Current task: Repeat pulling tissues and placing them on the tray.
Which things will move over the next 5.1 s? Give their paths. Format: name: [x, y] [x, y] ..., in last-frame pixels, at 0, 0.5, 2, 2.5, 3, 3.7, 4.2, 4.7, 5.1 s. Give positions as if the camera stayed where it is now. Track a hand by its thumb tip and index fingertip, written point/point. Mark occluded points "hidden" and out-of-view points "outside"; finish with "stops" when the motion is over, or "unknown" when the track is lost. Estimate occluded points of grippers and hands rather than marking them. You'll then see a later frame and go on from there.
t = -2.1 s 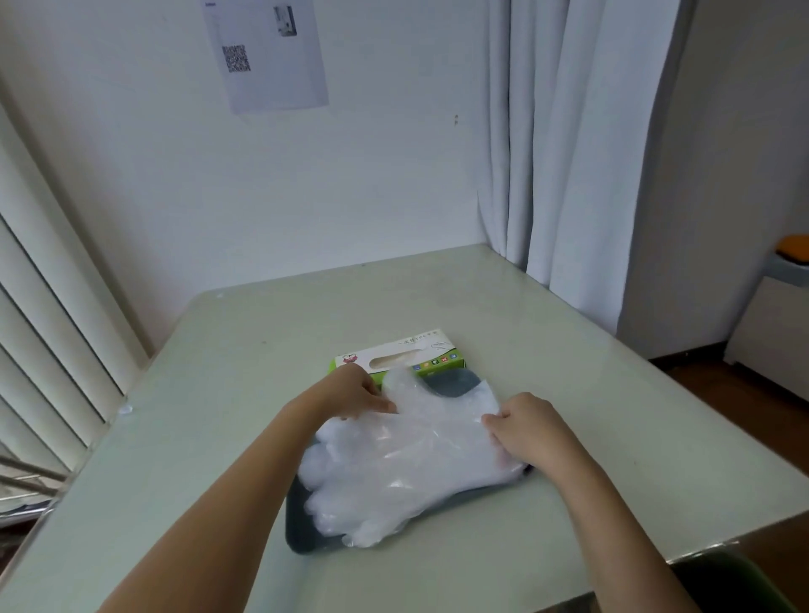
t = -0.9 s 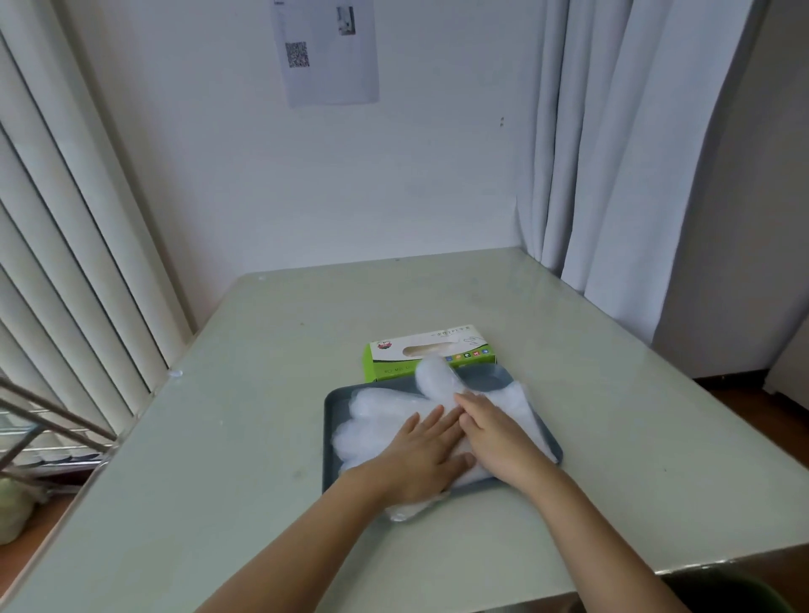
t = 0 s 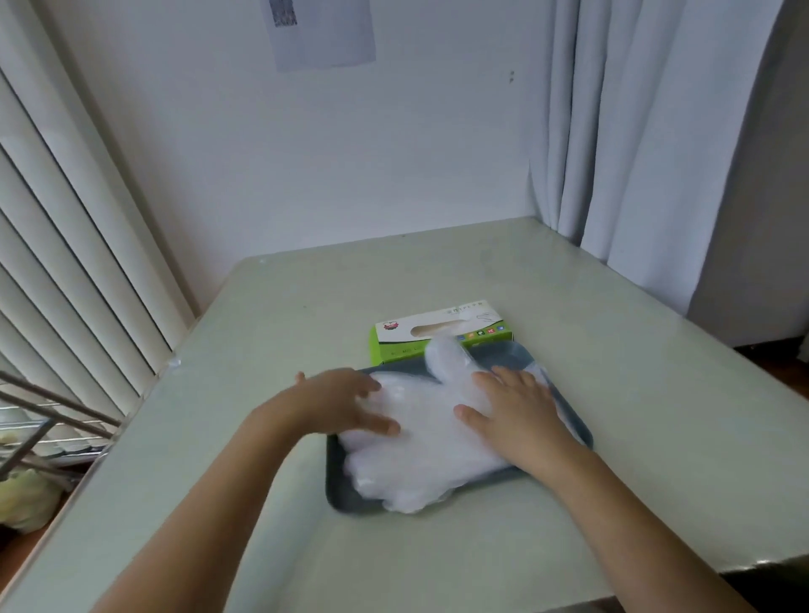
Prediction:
clear plastic glove: hidden hidden [453, 290] [447, 258] [441, 334] [444, 394] [446, 421] [463, 433] [453, 430]
left hand: [401, 424]/[379, 381] [393, 349]/[377, 323] [392, 349]/[379, 320] [387, 318]/[373, 305] [447, 280]/[441, 290] [432, 332]/[420, 344] [426, 366]/[425, 374] [489, 401]/[488, 352] [502, 433]/[495, 376]
right hand: [453, 400]/[473, 375] [453, 317]/[443, 312] [461, 260]/[464, 287] [474, 222]/[459, 214] [480, 297]/[465, 279] [501, 364]/[480, 334] [509, 386]/[520, 405] [517, 398]/[529, 408] [530, 347]/[538, 332]

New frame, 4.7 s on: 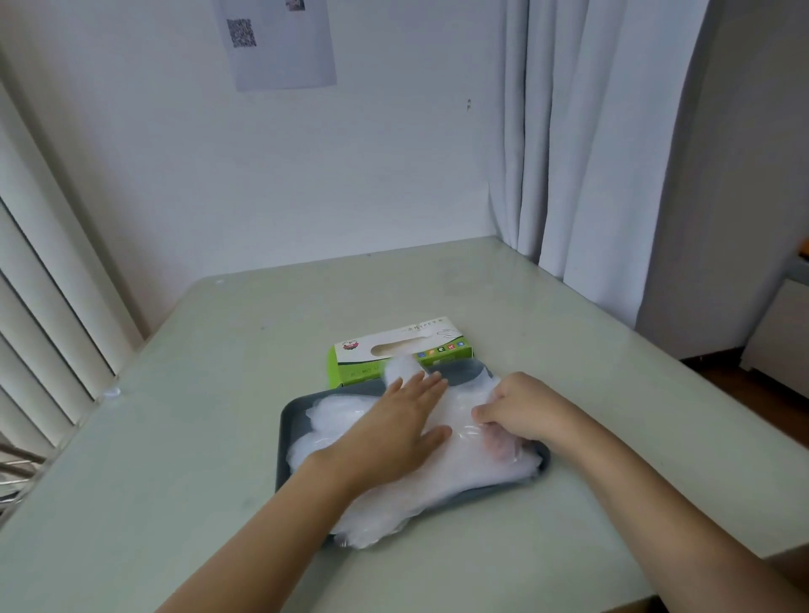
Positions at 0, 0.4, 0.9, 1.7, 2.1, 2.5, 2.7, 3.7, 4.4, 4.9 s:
clear plastic glove: hidden hidden hidden hidden hidden hidden hidden [417, 292] [415, 342] [351, 369]
left hand: [448, 420]/[447, 369] [462, 453]/[455, 394] [443, 453]/[438, 390] [341, 354]/[329, 341] [384, 372]/[366, 333] [384, 373]/[365, 332] [384, 372]/[366, 332] [382, 374]/[365, 333] [416, 294]/[424, 298] [366, 311]/[356, 320]
right hand: [476, 415]/[489, 426] [487, 363]/[495, 347] [415, 408]/[427, 380] [429, 356]/[423, 361] [430, 339]/[384, 345] [397, 347]/[393, 352] [397, 346]/[399, 351] [450, 288]/[438, 286] [439, 289]/[406, 287] [405, 323]/[417, 265]

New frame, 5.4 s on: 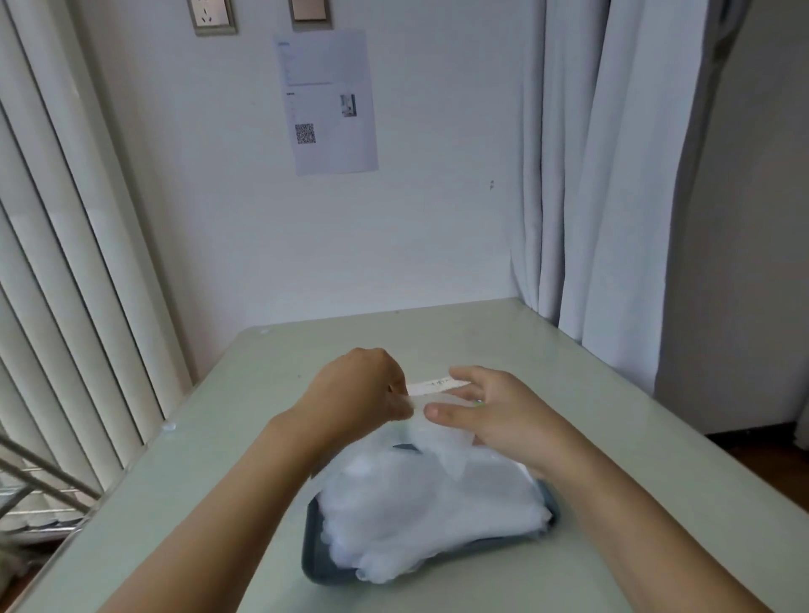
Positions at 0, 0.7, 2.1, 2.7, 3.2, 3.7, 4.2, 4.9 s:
clear plastic glove: [404, 442] [419, 471] [437, 494] [431, 502] stops
clear plastic glove: hidden hidden hidden hidden hidden hidden [418, 398] [442, 327]
left hand: [409, 399]/[406, 401] [402, 416]/[397, 422] [458, 490]/[439, 443] [447, 501]/[424, 446] [394, 432]/[372, 417] [407, 427]/[387, 387] stops
right hand: [416, 410]/[441, 368] [482, 442]/[501, 470] [487, 465]/[517, 468] [433, 480]/[436, 444] [439, 421]/[444, 427] [402, 407]/[399, 409] [418, 392]/[416, 391] [465, 295]/[450, 292]

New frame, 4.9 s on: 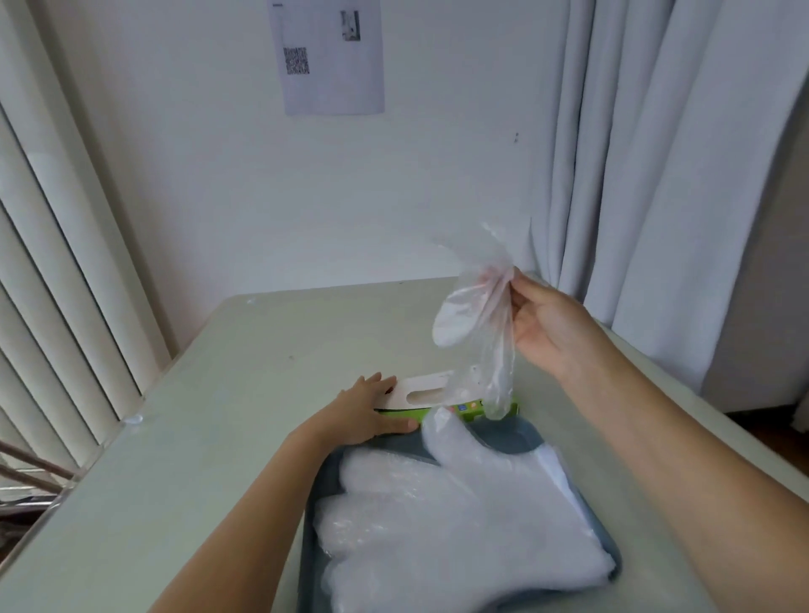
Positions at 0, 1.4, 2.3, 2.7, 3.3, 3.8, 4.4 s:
clear plastic glove: [483, 316] [420, 494] [469, 517] [468, 522] [457, 527] stops
left hand: [420, 422]/[395, 372] [393, 407]/[390, 410] [507, 534]/[504, 476] [490, 543]/[473, 462] [435, 577]/[410, 461] [389, 408]/[382, 383] [408, 417]/[393, 375]
right hand: [506, 271]/[492, 267] [513, 463]/[518, 480] [535, 471]/[576, 491] [568, 482]/[588, 488] [453, 537]/[453, 458] [436, 394]/[428, 390] [431, 394]/[428, 395]

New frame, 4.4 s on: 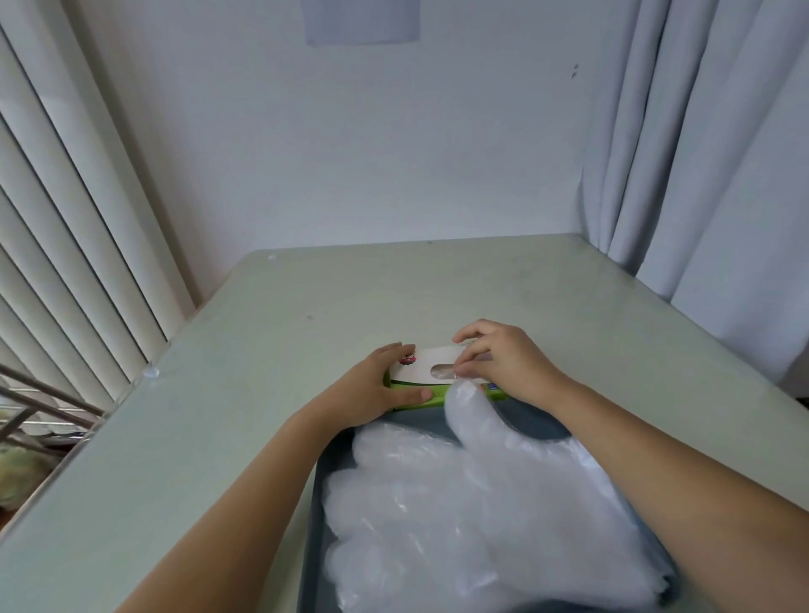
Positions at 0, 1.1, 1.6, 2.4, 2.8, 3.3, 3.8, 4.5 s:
clear plastic glove: hidden [524, 353] [472, 383] [449, 530] [459, 536] [482, 519] [490, 519] [480, 519]
left hand: [429, 392]/[415, 345] [516, 307]/[517, 326] [507, 307]/[466, 323] [416, 378]/[393, 393] [454, 382]/[435, 397] [476, 391]/[471, 368] [538, 544]/[519, 453] [495, 515]/[444, 429]
right hand: [456, 368]/[452, 369] [544, 282]/[493, 294] [708, 234]/[590, 266] [573, 447]/[573, 472] [559, 503]/[572, 523] [579, 484]/[607, 500] [585, 491]/[620, 499] [520, 507]/[500, 452]

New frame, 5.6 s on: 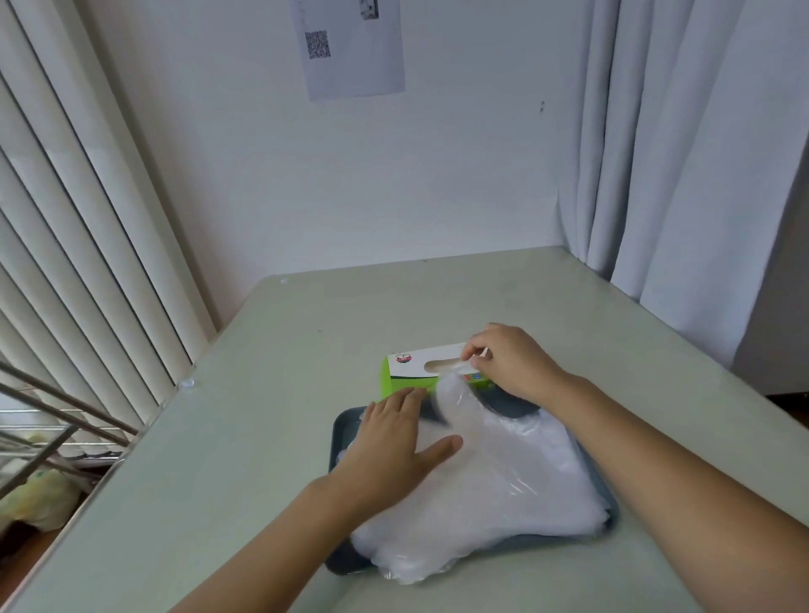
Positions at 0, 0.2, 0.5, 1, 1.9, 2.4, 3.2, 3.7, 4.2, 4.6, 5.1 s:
clear plastic glove: hidden hidden hidden [444, 368] [475, 274] [468, 367] [424, 389] [459, 466] [467, 473] [472, 475] [462, 467]
left hand: [458, 430]/[428, 378] [407, 431]/[382, 384] [354, 410]/[343, 355] [428, 383]/[417, 347] [429, 362]/[420, 343] [455, 311]/[474, 310] [415, 355]/[411, 357] [437, 422]/[436, 431] [437, 426]/[429, 404] [482, 470]/[482, 422] [480, 485]/[448, 419]
right hand: [475, 356]/[462, 360] [458, 369]/[443, 374] [459, 375]/[464, 382] [452, 360]/[449, 363] [505, 243]/[498, 242] [482, 325]/[448, 317] [506, 325]/[505, 333] [522, 467]/[528, 454] [551, 425]/[553, 443] [539, 415]/[542, 419] [490, 443]/[499, 401]

